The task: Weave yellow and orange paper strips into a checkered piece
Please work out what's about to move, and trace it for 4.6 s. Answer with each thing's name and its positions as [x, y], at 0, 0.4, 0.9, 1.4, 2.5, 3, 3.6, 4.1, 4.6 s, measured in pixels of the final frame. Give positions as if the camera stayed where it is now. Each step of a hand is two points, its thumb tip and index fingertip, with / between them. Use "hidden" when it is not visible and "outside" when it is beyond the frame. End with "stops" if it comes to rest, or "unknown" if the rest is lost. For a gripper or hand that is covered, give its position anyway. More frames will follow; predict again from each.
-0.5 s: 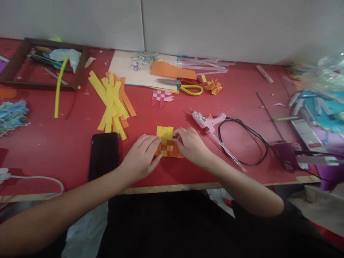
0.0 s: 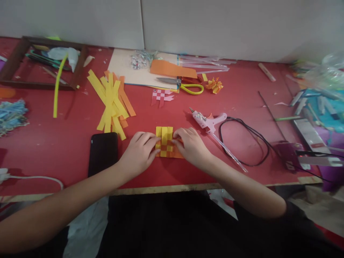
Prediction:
left hand: [159, 148]/[160, 140] [158, 149]/[160, 145] [159, 151]/[161, 148] [158, 151]/[162, 148] [164, 152]/[164, 150] [164, 153]/[167, 150] [162, 153]/[167, 148] [160, 150]/[163, 145] [162, 152]/[160, 143]
right hand: [176, 139]/[175, 140] [174, 140]/[174, 141] [171, 147]/[165, 145] [176, 144]/[172, 140] [178, 140]/[177, 142] [178, 140]/[176, 144] stops

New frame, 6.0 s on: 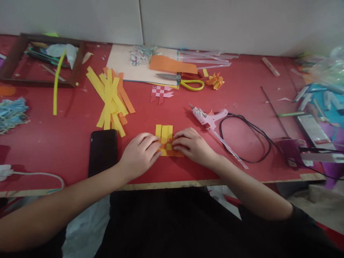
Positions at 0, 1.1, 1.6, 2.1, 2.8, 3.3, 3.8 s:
left hand: [160, 151]/[161, 146] [158, 152]/[157, 140] [163, 152]/[166, 147] [163, 153]/[167, 149] [165, 151]/[169, 145] stops
right hand: [176, 145]/[173, 147] [168, 148]/[163, 144] [181, 143]/[178, 142] [181, 143]/[180, 143] [187, 145]/[187, 143] [188, 145]/[186, 143] [181, 143]/[184, 144]

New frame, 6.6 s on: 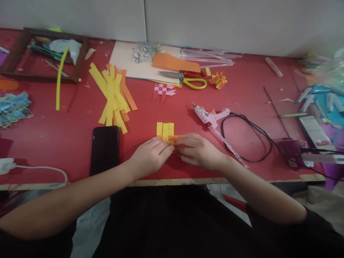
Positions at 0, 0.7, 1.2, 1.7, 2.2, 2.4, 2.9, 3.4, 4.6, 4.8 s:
left hand: [168, 151]/[171, 149] [166, 145]/[167, 137] [163, 145]/[164, 135] [161, 144]/[161, 137] [161, 145]/[161, 137] [161, 144]/[161, 137] [161, 144]/[160, 136] [182, 181]/[175, 147] stops
right hand: [179, 153]/[175, 152] [178, 135]/[177, 136] [179, 135]/[177, 137] [180, 135]/[175, 137] [178, 135]/[177, 137] [178, 136]/[182, 135] [178, 135]/[179, 134] [179, 136]/[177, 136] stops

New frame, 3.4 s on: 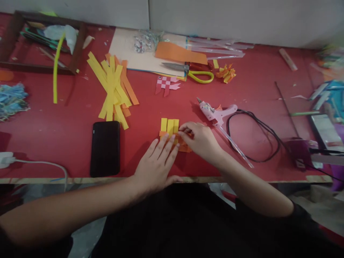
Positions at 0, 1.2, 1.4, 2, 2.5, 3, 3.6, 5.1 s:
left hand: [184, 179]/[177, 145] [184, 179]/[177, 144] [184, 179]/[177, 144] [182, 178]/[177, 145] [183, 178]/[172, 148] [180, 172]/[172, 147] [180, 172]/[172, 150] [172, 156]/[172, 136]
right hand: [181, 133]/[180, 133] [179, 132]/[178, 134] [179, 133]/[178, 135] [176, 132]/[171, 133] [164, 132]/[165, 133] [174, 129]/[171, 130] [183, 141]/[182, 140] [184, 140]/[180, 140]

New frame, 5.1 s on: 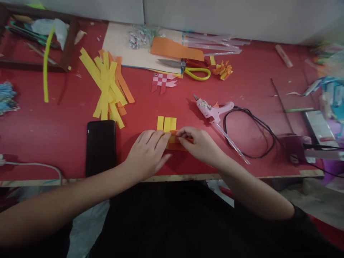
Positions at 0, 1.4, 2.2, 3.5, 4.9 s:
left hand: [169, 154]/[169, 134] [163, 137]/[160, 120] [161, 139]/[163, 135] [162, 138]/[164, 135] [164, 165]/[176, 136]
right hand: [181, 138]/[177, 138] [183, 131]/[181, 122] [181, 134]/[175, 136] [181, 134]/[174, 133] [181, 133]/[177, 135]

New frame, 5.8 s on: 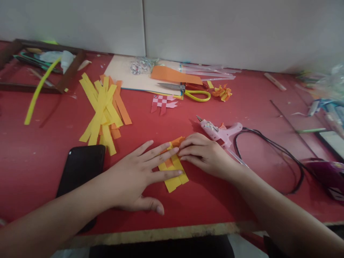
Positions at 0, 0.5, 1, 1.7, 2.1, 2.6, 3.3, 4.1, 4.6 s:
pink hot glue gun: [221, 133] [221, 133] [221, 133] [221, 133] [221, 133] [221, 133] [222, 134] [218, 161] [217, 165]
left hand: [166, 216]/[182, 172] [159, 213]/[178, 170] [166, 201]/[179, 164] [168, 208]/[178, 167] [169, 209]/[178, 168] [168, 210]/[177, 166] [168, 213]/[175, 168] stops
right hand: [183, 155]/[179, 157] [183, 156]/[179, 157] [183, 157]/[178, 158] [189, 151]/[194, 151] [189, 154]/[194, 154] [184, 159]/[188, 164] [230, 135]/[219, 127] [222, 163]/[221, 164] [221, 164]/[220, 166]

